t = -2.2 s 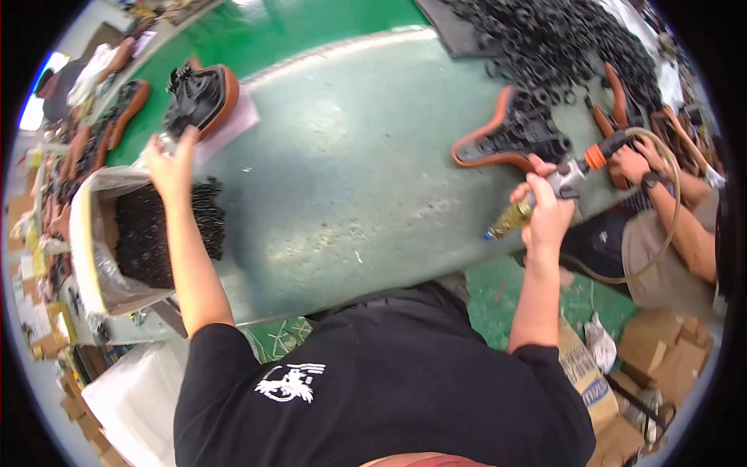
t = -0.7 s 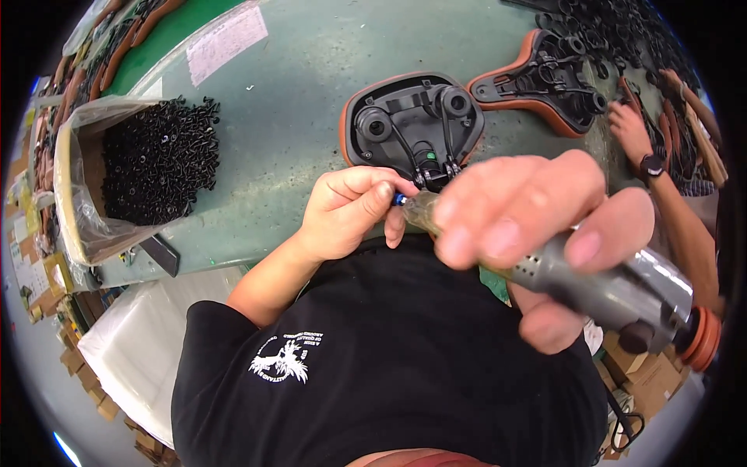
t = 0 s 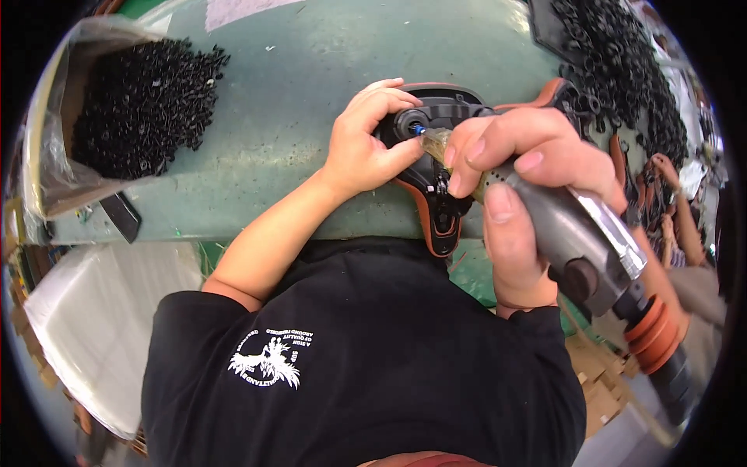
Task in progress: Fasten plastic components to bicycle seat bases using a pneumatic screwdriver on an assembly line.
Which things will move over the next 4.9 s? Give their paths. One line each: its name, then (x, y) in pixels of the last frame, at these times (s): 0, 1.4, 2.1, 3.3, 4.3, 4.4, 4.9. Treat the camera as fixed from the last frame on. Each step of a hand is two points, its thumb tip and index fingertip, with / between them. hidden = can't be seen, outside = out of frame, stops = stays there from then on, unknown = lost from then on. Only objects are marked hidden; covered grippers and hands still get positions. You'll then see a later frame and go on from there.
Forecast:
pneumatic screwdriver: (554, 222) (613, 281) (618, 293) (596, 232) (578, 187) (573, 174) (512, 137)
brown and black bicycle seat: (434, 152) (480, 168) (480, 168) (438, 178) outside stops
brown and black bicycle seat: (558, 103) (558, 103) (558, 103) (558, 103) (558, 103) (558, 103) (478, 87)
left hand: (414, 139)/(410, 113) (229, 60)/(227, 50) (455, 198)/(478, 188) (448, 152)/(464, 132) outside (225, 9)/outside (221, 80)/(213, 78)
right hand: (491, 192)/(530, 162) (605, 296)/(637, 277) (611, 334)/(647, 310) (546, 187)/(580, 175) (566, 166)/(570, 160) (555, 158)/(561, 152) (475, 154)/(481, 134)

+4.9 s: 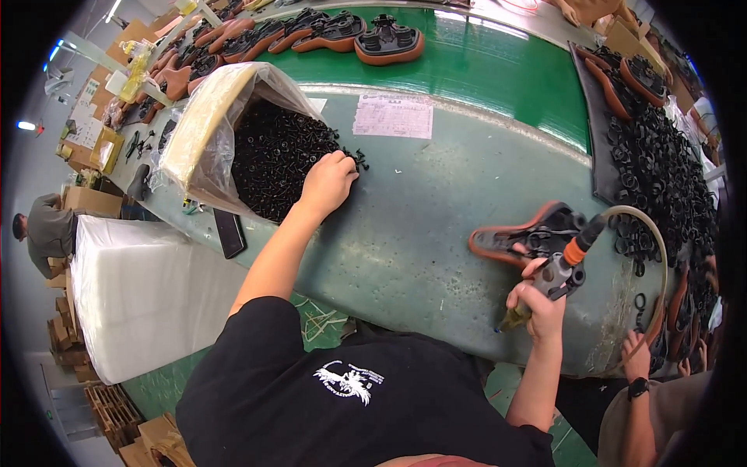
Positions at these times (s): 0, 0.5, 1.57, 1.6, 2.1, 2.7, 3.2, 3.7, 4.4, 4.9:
pneumatic screwdriver: (551, 278) (598, 366) (593, 360) (592, 362) (580, 337) (525, 310) (550, 282) (544, 300) (593, 395) (604, 400)
brown and black bicycle seat: (533, 237) (513, 280) (513, 280) (513, 280) (513, 295) (516, 302) (513, 303) (510, 298) (513, 287) (513, 287)
small black screw: hidden (396, 199) (501, 298) (501, 298) (527, 269) hidden hidden hidden hidden hidden
small black screw: hidden hidden hidden hidden hidden hidden hidden hidden (511, 313) (579, 333)
left hand: (353, 176)/(348, 172) (392, 191)/(397, 192) (499, 304)/(511, 302) (498, 306)/(510, 304) (503, 270)/(514, 244) (500, 273)/(517, 250) (509, 277)/(516, 253) (497, 291)/(501, 263) (498, 306)/(509, 306) (519, 335)/(543, 312)
right hand: (521, 289)/(529, 274) (580, 372)/(596, 342) (583, 383)/(615, 355) (580, 388)/(611, 361) (573, 329)/(598, 311) (518, 301)/(536, 286) (524, 256)/(551, 234) (520, 287)/(535, 251) (590, 420)/(616, 404) (589, 417)/(622, 405)

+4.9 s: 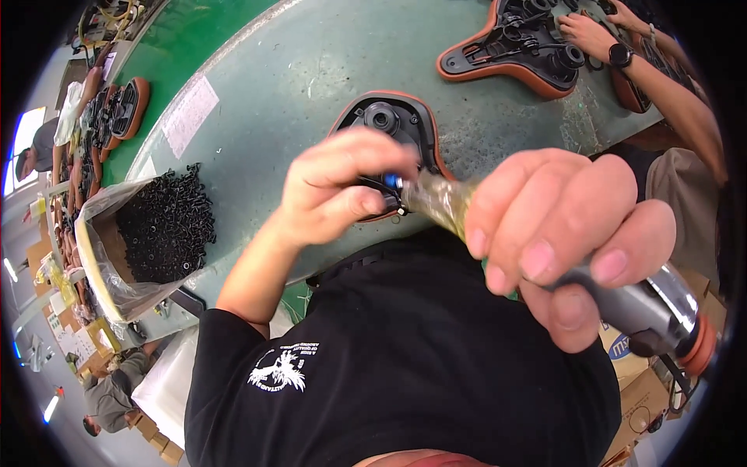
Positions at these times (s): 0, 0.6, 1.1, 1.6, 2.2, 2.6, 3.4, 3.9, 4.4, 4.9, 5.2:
pneumatic screwdriver: (566, 266) (447, 153) (416, 92) (563, 101) (403, 120) (499, 177) (381, 294) (301, 230) (284, 229) (310, 213) (325, 231)
brown and black bicycle seat: (391, 134) (381, 176) (377, 173) (197, 81) (106, 69) hidden hidden hidden hidden hidden hidden
brown and black bicycle seat: (516, 49) (516, 49) (516, 49) (500, 41) (347, 97) (328, 164) (328, 164) (353, 167) (362, 175) (362, 178) (369, 180)
left hand: (392, 206)/(403, 154) (386, 141)/(382, 112) (394, 137)/(386, 109) (159, 96)/(155, 96) (213, 196)/(208, 191) (218, 192)/(219, 185) (327, 238)/(338, 208) (324, 161)/(299, 137) (336, 161)/(310, 140) (342, 159)/(315, 142) (339, 157)/(315, 134)
right hand: (555, 308)/(617, 275) (390, 141)/(387, 98) (361, 103)/(362, 78) (523, 93)/(534, 79) (402, 165)/(391, 151) (456, 219)/(453, 177) (379, 333)/(367, 303) (296, 216)/(257, 181) (294, 220)/(251, 199) (306, 204)/(270, 159) (325, 214)/(290, 193)

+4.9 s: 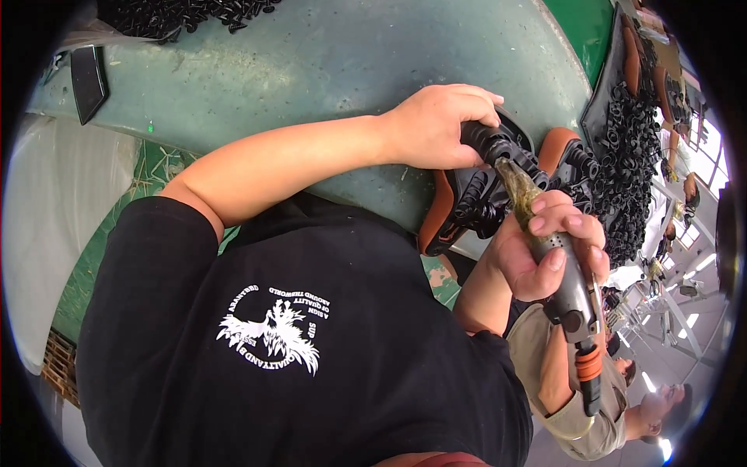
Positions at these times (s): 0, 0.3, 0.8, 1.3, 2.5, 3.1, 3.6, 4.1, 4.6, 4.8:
pneumatic screwdriver: (558, 269) (540, 276) (594, 305) (583, 341) (586, 287) (585, 304) (586, 346) (574, 359) (591, 338) (594, 325)
brown and black bicycle seat: (473, 187) (470, 191) (483, 183) (533, 205) (473, 173) (466, 185) (479, 177) (479, 177) (470, 194) (473, 196)
left hand: (481, 161)/(490, 130) (475, 152)/(494, 125) (469, 161)/(500, 125) (496, 233)/(519, 227) (480, 154)/(488, 127) (449, 172)/(464, 138) (455, 58)/(454, 64) (521, 254)/(515, 259) (478, 168)/(503, 157) (483, 168)/(502, 156)
right hand: (558, 258)/(606, 256) (537, 257)/(580, 262) (597, 310)/(648, 307) (585, 366)/(621, 353) (559, 243)/(600, 248) (545, 280)/(585, 267) (577, 364)/(606, 360) (560, 371)/(587, 369) (582, 325)/(611, 333) (587, 305)/(614, 309)

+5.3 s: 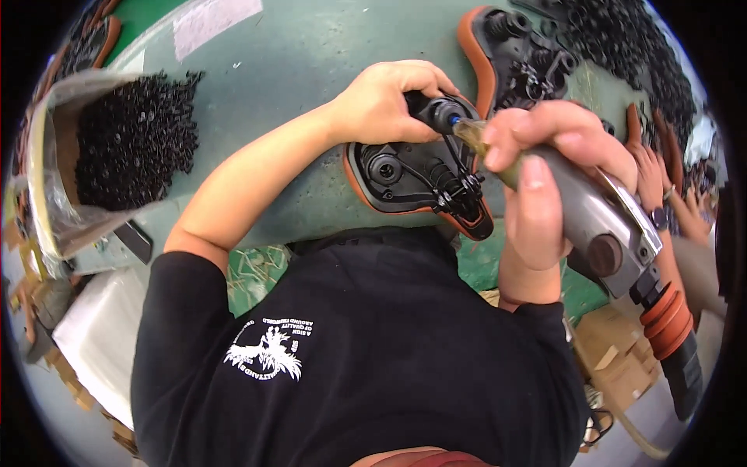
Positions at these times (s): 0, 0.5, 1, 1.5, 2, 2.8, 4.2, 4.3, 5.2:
pneumatic screwdriver: (568, 204) (571, 182) (580, 183) (564, 198) (556, 177) (545, 95) outside outside (521, 195)
brown and black bicycle seat: (411, 169) (417, 169) (420, 169) (420, 168) (417, 160) (424, 158) outside stops
brown and black bicycle seat: hidden hidden hidden hidden hidden hidden outside outside (358, 129)
left hand: (432, 130)/(431, 103) (443, 128)/(445, 100) (444, 130)/(448, 99) (443, 129)/(450, 98) (434, 127)/(441, 102) (442, 124)/(446, 93) (191, 42)/(181, 36) (205, 109)/(197, 102) (197, 115)/(191, 117)
right hand: (532, 167)/(578, 135) (561, 158)/(606, 117) (568, 149)/(608, 102) (549, 170)/(598, 148) (510, 139)/(565, 97) (467, 75)/(493, 38) outside outside (469, 191)/(490, 165)

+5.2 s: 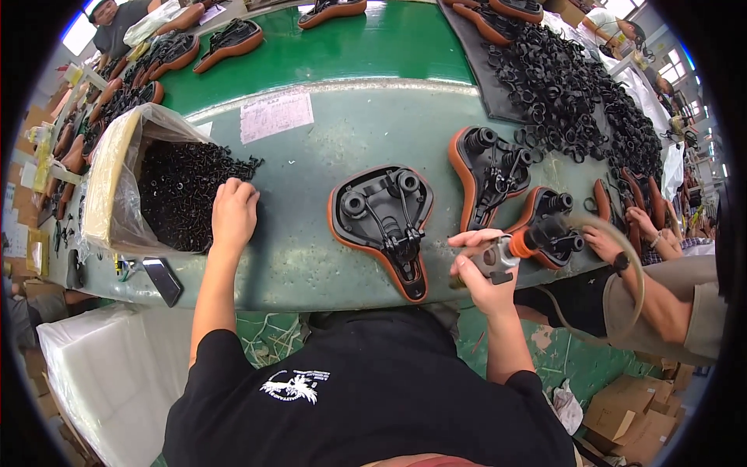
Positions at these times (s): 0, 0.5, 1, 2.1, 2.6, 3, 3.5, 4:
pneumatic screwdriver: (496, 257) (523, 260) (479, 248) (457, 222) (382, 211) (363, 210) (423, 229) (522, 254)
brown and black bicycle seat: (383, 222) (383, 222) (383, 222) (379, 213) (393, 223) stops
left hand: (254, 193)/(249, 193) (253, 189)/(253, 184) (362, 255)/(376, 242) (360, 222)/(346, 179) (365, 214)/(349, 192) (370, 215)/(354, 194) (291, 207)/(285, 192) (388, 235)/(399, 221)
right hand: (459, 261)/(471, 239) (495, 262)/(508, 234) (499, 284)/(499, 220) (462, 247)/(460, 191) (368, 208)/(378, 174) (347, 206)/(352, 181) (428, 241)/(430, 194) (546, 278)/(564, 233)

